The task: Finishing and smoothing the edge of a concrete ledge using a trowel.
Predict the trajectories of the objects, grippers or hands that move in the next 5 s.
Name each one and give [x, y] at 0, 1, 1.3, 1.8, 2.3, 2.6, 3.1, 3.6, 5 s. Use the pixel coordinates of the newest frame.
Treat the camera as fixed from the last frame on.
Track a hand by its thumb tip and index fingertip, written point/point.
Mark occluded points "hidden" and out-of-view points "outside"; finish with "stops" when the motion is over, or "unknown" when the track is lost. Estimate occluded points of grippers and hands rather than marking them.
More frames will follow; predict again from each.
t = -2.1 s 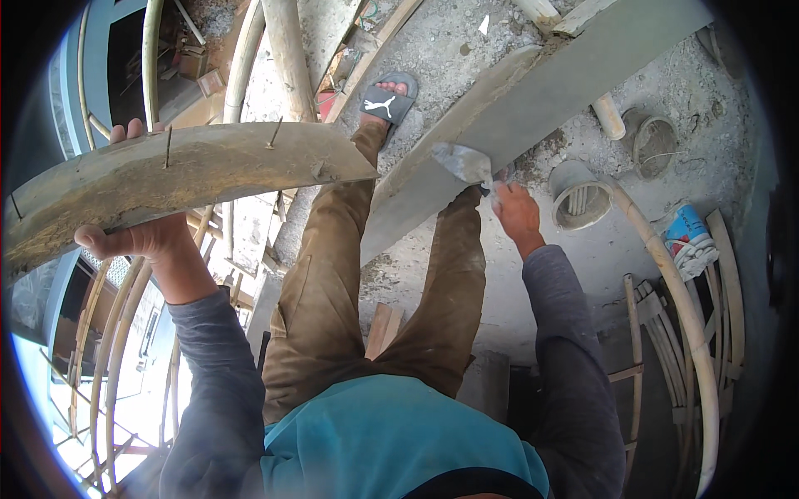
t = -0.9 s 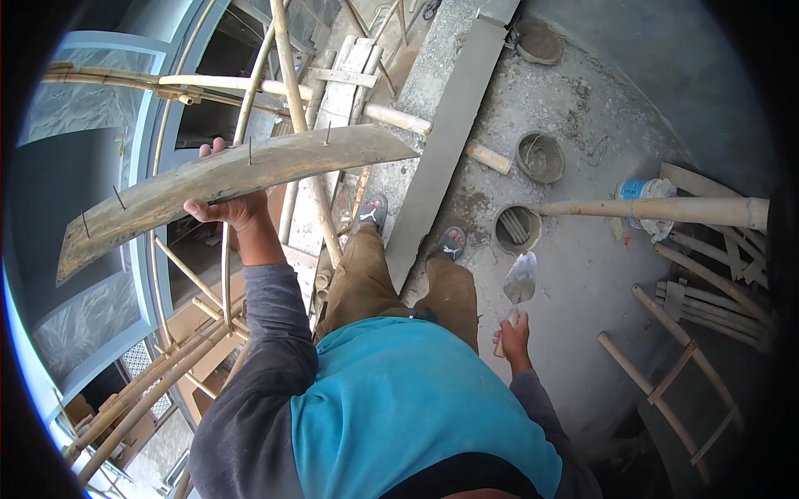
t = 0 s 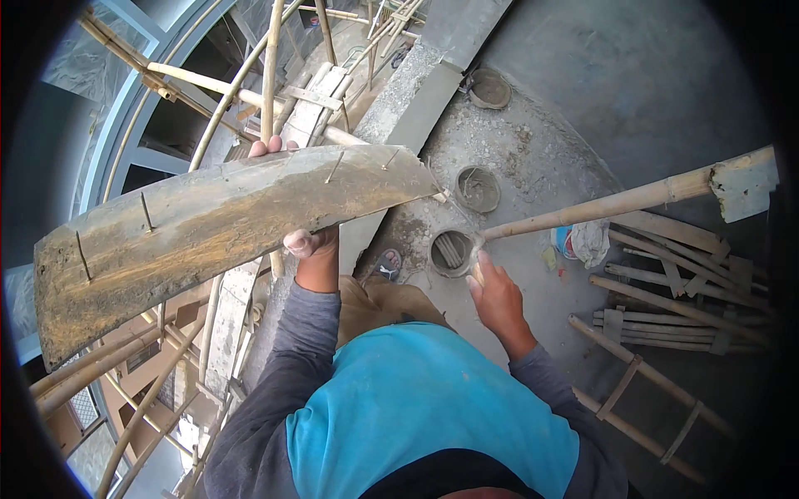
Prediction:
plywood board with nails and one grey-blue face: [237, 222] [238, 435] [238, 455] [330, 431] [382, 443] [389, 464] outside outside outside
steel trowel with wooden handle: [469, 245] [332, 419] [344, 449] [460, 447] [591, 429] [457, 420] [478, 396] [416, 484] [427, 432]
left hand: [298, 231]/[257, 144] [257, 415]/[242, 418] [286, 450]/[250, 440] [415, 419]/[338, 435] [407, 443]/[368, 470] [400, 473]/[366, 487] outside outside outside
right hand: [470, 283]/[479, 253] [378, 433]/[350, 421] [394, 456]/[364, 450] [490, 455]/[478, 443] [549, 443]/[561, 430] [490, 405]/[483, 410] [476, 417]/[474, 399] [447, 481]/[433, 476] [462, 427]/[444, 422]

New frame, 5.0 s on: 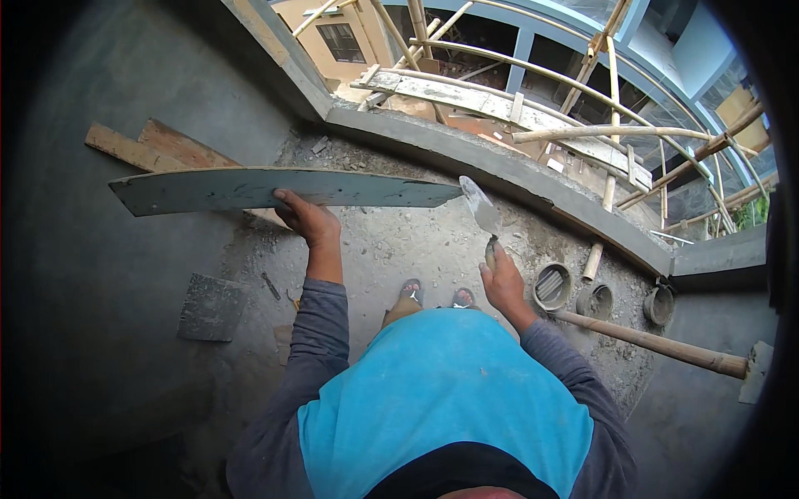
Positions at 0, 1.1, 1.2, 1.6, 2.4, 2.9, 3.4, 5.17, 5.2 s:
plywood board with nails and one grey-blue face: [287, 188] [291, 156] [276, 205] [298, 215] [303, 219] [320, 215] [328, 224] [343, 207] [344, 196]
steel trowel with wooden handle: [484, 217] [516, 207] [521, 206] [476, 222] [468, 220] [434, 232] [450, 238] [472, 240] [470, 241]
left hand: [275, 190]/[280, 185] [279, 166]/[290, 162] [263, 192]/[277, 183] [287, 189]/[299, 177] [326, 176]/[335, 171] [354, 174]/[364, 177] [326, 186]/[339, 183] [366, 185]/[377, 187] [367, 186]/[377, 187]
right hand: [482, 263]/[494, 237] [534, 230]/[539, 218] [538, 237]/[543, 224] [491, 263]/[497, 239] [485, 266]/[491, 240] [460, 282]/[461, 251] [465, 283]/[468, 257] [484, 284]/[487, 256] [484, 282]/[487, 254]

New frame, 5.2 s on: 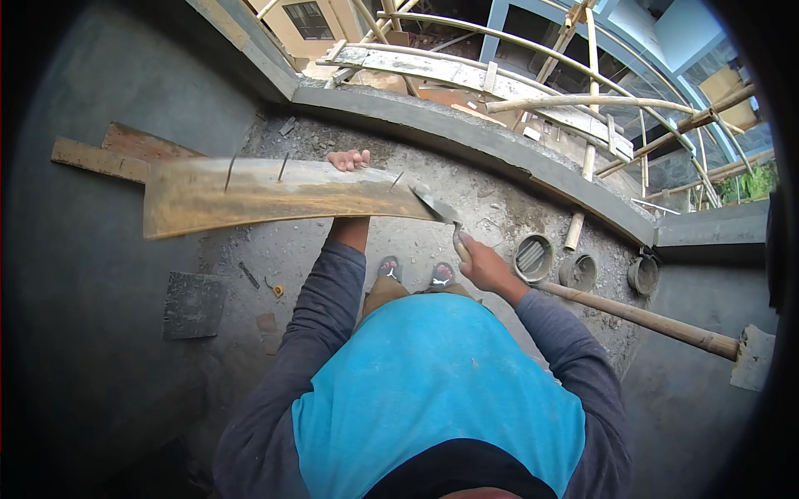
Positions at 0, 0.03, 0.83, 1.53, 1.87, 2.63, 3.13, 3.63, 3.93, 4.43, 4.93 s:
plywood board with nails and one grey-blue face: [306, 191] [306, 179] [316, 170] [331, 186] [324, 204] [309, 189] [302, 191] [319, 172] [361, 152] [426, 109] [386, 186]
steel trowel with wooden handle: [447, 215] [445, 216] [461, 151] [439, 159] [435, 177] [474, 187] [437, 210] [451, 184] [464, 188] [514, 173] [485, 224]
left hand: [329, 166]/[341, 166] [329, 166]/[341, 167] [346, 158]/[354, 165] [362, 181]/[375, 188] [367, 191]/[381, 196] [334, 168]/[349, 169] [337, 168]/[350, 171] [351, 164]/[360, 171] [404, 191]/[411, 198] [417, 205]/[424, 209] [240, 121]/[283, 134]
right hand: [462, 261]/[463, 231] [461, 259]/[464, 229] [436, 204]/[452, 196] [420, 212]/[432, 209] [420, 223]/[430, 222] [459, 226]/[469, 221] [449, 246]/[454, 239] [433, 227]/[451, 214] [450, 210]/[460, 206] [492, 193]/[502, 194] [471, 234]/[486, 223]

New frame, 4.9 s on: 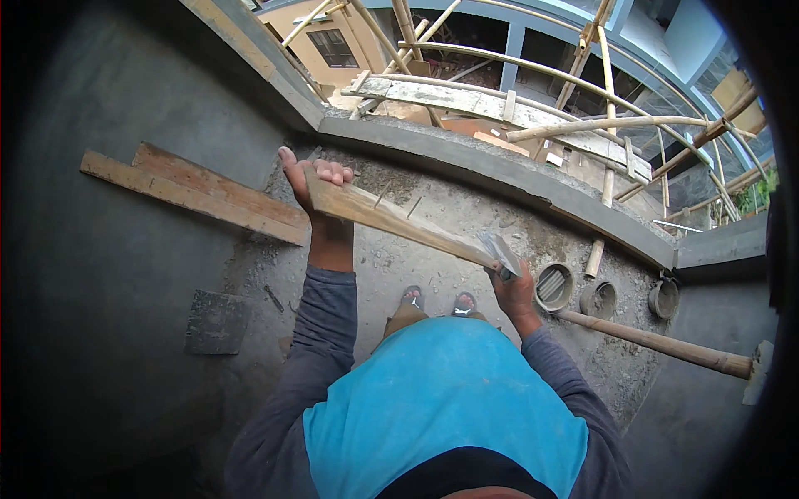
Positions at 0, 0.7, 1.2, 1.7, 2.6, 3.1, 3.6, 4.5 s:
plywood board with nails and one grey-blue face: [406, 222] [414, 230] [411, 232] [417, 228] [403, 225] [411, 226] [425, 218] [451, 224]
steel trowel with wooden handle: [502, 257] [469, 222] [531, 196] [537, 197] [461, 241] [486, 240] [490, 209] [492, 239]
left hand: [270, 157]/[310, 172] [275, 184]/[312, 197] [287, 190]/[322, 199] [304, 183]/[333, 192] [306, 187]/[337, 191] [304, 190]/[338, 190] [328, 171]/[365, 183] [454, 242]/[457, 242]
right hand: [488, 267]/[503, 256] [480, 260]/[490, 247] [495, 243]/[500, 237] [499, 243]/[500, 234] [468, 289]/[470, 273] [487, 296]/[489, 286] [457, 263]/[474, 246] [473, 257]/[480, 245]

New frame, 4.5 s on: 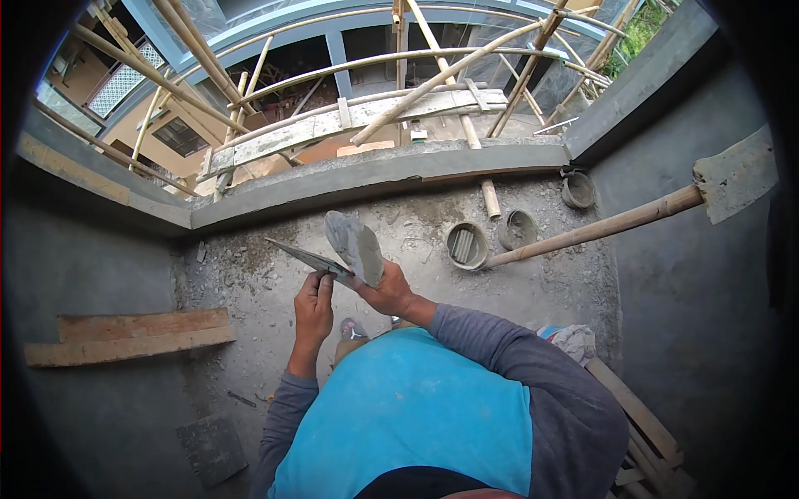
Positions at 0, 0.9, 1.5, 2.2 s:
plywood board with nails and one grey-blue face: [315, 261] [371, 235] [358, 266] [199, 309]
steel trowel with wooden handle: [358, 252] [423, 205] [394, 234] [355, 256]
left hand: [326, 275]/[331, 273] [367, 303]/[360, 310] [305, 337]/[303, 329] [184, 314]/[185, 317]
right hand: [351, 278]/[351, 264] [382, 246]/[392, 239] [379, 265]/[381, 258] [357, 284]/[359, 281]

